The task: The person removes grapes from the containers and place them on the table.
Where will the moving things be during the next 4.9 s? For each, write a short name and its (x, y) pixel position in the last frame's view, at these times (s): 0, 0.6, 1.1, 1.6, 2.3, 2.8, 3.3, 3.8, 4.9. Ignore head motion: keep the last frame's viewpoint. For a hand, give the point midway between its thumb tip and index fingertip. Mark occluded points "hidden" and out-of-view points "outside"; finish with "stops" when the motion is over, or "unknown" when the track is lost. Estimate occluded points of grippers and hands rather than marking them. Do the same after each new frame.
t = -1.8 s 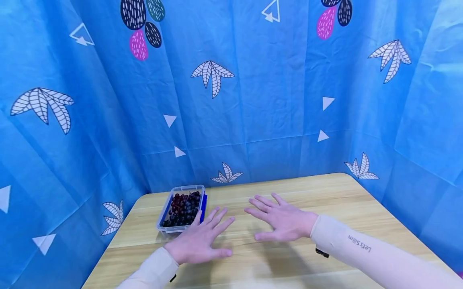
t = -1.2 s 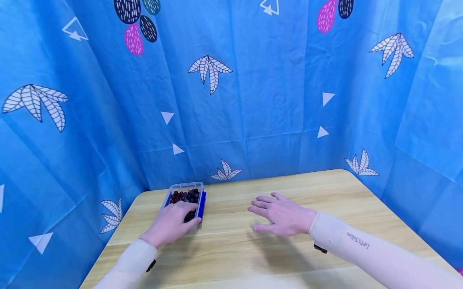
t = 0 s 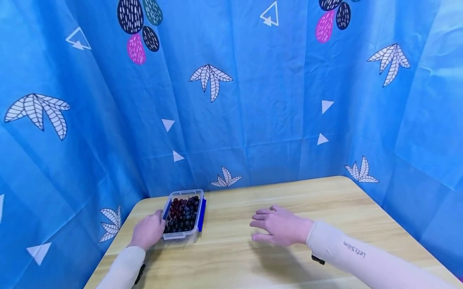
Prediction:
clear plastic container with blue clips: (183, 216) (183, 216) (183, 216) (184, 215) (184, 216) (186, 216) (190, 216) (192, 217) (207, 223)
bunch of black grapes: (179, 225) (179, 225) (180, 224) (180, 225) (181, 224) (183, 225) (187, 225) (190, 226) (206, 232)
bunch of dark purple grapes: (191, 209) (191, 209) (191, 209) (191, 209) (192, 209) (194, 209) (198, 210) (199, 210) (215, 215)
left hand: (158, 217) (158, 216) (158, 217) (158, 217) (159, 217) (161, 217) (165, 218) (168, 218) (184, 221)
right hand: (249, 232) (247, 238) (243, 240) (245, 240) (220, 229) (206, 219) (203, 209) (202, 210) (218, 216)

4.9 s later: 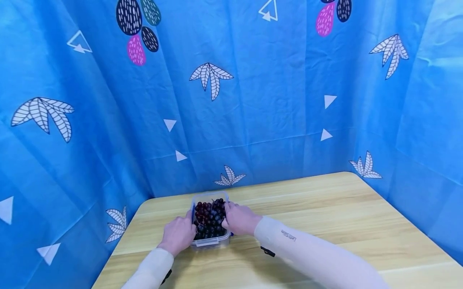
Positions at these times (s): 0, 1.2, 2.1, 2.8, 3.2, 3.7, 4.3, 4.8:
clear plastic container with blue clips: (211, 221) (223, 226) (225, 227) stops
bunch of black grapes: (210, 230) (222, 234) (224, 236) (225, 237) stops
bunch of dark purple grapes: (218, 213) (231, 217) (233, 219) (234, 219) stops
left hand: (188, 219) (202, 221) (204, 220) (203, 220) (203, 216) stops
right hand: (221, 213) (234, 218) (238, 220) (238, 220) (239, 220) stops

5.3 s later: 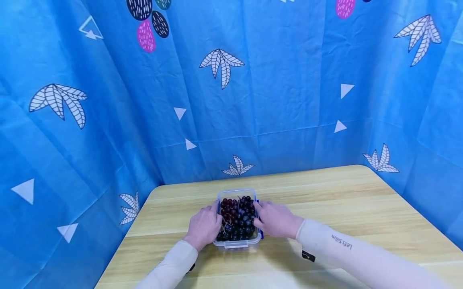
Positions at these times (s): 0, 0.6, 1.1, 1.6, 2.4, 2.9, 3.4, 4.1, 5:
bunch of dark purple grapes: (246, 212) (243, 219) hidden hidden hidden (241, 223) stops
right hand: (250, 211) (237, 216) (224, 227) (224, 236) (223, 237) (224, 237) (223, 236) (223, 232) (224, 220)

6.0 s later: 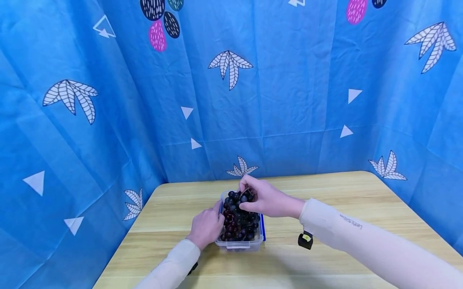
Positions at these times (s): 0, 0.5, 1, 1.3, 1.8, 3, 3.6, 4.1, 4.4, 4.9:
bunch of black grapes: (242, 207) (255, 206) (270, 211) (274, 214) (275, 218) (275, 216) (275, 215) (274, 215) stops
right hand: (239, 201) (253, 198) (269, 202) (272, 205) (275, 210) (275, 202) (270, 198) (268, 194) (269, 194) (272, 196)

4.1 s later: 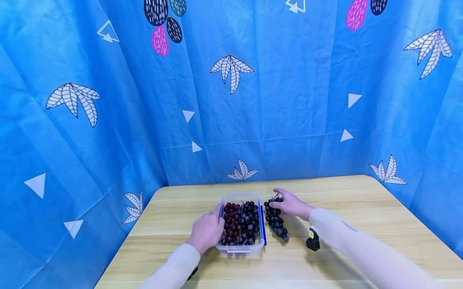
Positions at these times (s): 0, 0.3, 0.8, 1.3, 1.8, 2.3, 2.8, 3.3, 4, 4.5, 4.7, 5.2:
right hand: (269, 197) (270, 197) (273, 199) (272, 207) (270, 206) (267, 215) (268, 219) (268, 223) (271, 228) (274, 217) stops

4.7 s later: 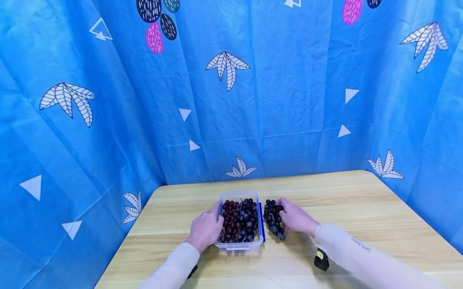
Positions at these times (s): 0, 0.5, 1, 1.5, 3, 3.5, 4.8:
right hand: (275, 210) (273, 212) (273, 211) (274, 207) (238, 201) (235, 205) (239, 207)

